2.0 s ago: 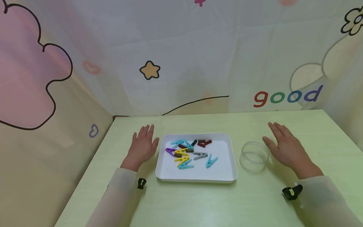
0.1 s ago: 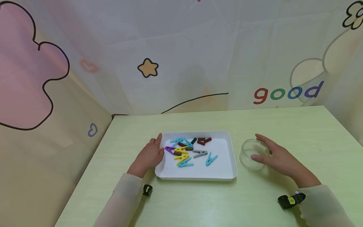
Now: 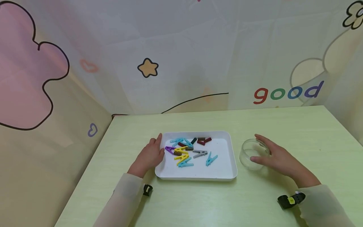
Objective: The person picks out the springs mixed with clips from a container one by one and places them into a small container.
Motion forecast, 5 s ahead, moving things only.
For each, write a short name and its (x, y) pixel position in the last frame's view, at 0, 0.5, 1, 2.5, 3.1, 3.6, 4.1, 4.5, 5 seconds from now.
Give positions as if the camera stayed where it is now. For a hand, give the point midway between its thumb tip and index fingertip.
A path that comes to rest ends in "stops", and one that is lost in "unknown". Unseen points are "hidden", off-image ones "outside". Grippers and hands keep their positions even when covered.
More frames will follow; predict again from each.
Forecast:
left hand: (166, 139) (167, 140) (166, 140) (164, 138) (165, 139) (167, 140) (170, 142) (173, 144) (176, 148)

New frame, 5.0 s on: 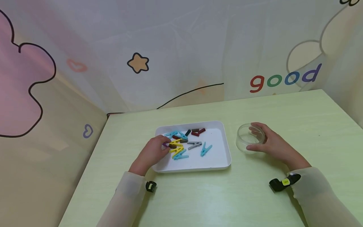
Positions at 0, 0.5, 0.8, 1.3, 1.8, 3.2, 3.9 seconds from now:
left hand: (174, 144) (176, 145) (177, 146) (178, 146) (179, 147) (179, 145) (182, 143)

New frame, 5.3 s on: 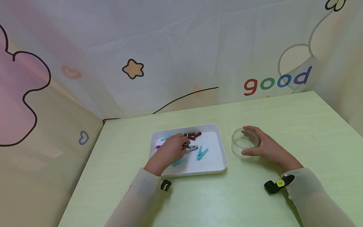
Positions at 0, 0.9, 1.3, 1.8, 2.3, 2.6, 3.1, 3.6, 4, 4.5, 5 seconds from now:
dark brown coil spring: (185, 145) (196, 143) (199, 142) (203, 143) (207, 142) (209, 141) (213, 139) (216, 139) (218, 139) (221, 140) (225, 140)
left hand: (190, 145) (200, 142) (203, 141) (206, 142) (210, 141) (211, 140) (215, 139) (218, 138) unknown

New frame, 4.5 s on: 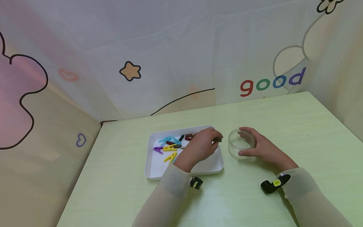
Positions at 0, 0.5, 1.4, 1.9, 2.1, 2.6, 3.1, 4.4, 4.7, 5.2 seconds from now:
dark brown coil spring: (218, 140) (222, 140) (228, 141) (231, 141) (232, 142) (235, 143) (237, 143) (238, 146) (237, 145) (232, 141)
left hand: (220, 139) (224, 139) (229, 141) (232, 141) (233, 141) (235, 142) (237, 143) (237, 144) (237, 143) (235, 140)

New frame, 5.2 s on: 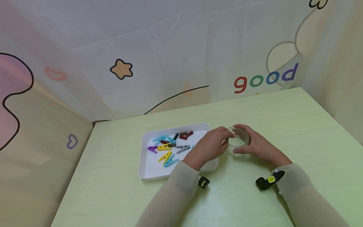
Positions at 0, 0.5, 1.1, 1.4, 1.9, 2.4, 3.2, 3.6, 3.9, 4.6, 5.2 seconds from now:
left hand: (229, 138) (227, 138) (221, 137) (217, 136) (212, 134) (208, 132) (199, 129) (196, 129) (194, 131) (190, 134) (189, 134)

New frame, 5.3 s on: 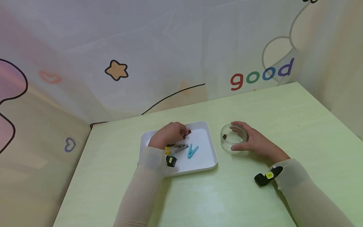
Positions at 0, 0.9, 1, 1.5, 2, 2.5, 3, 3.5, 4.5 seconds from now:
dark brown coil spring: (183, 132) hidden hidden hidden hidden hidden hidden (187, 132) (192, 131)
left hand: (187, 134) (186, 136) (186, 136) (187, 136) (187, 136) (187, 135) (188, 134) (190, 134) (195, 132)

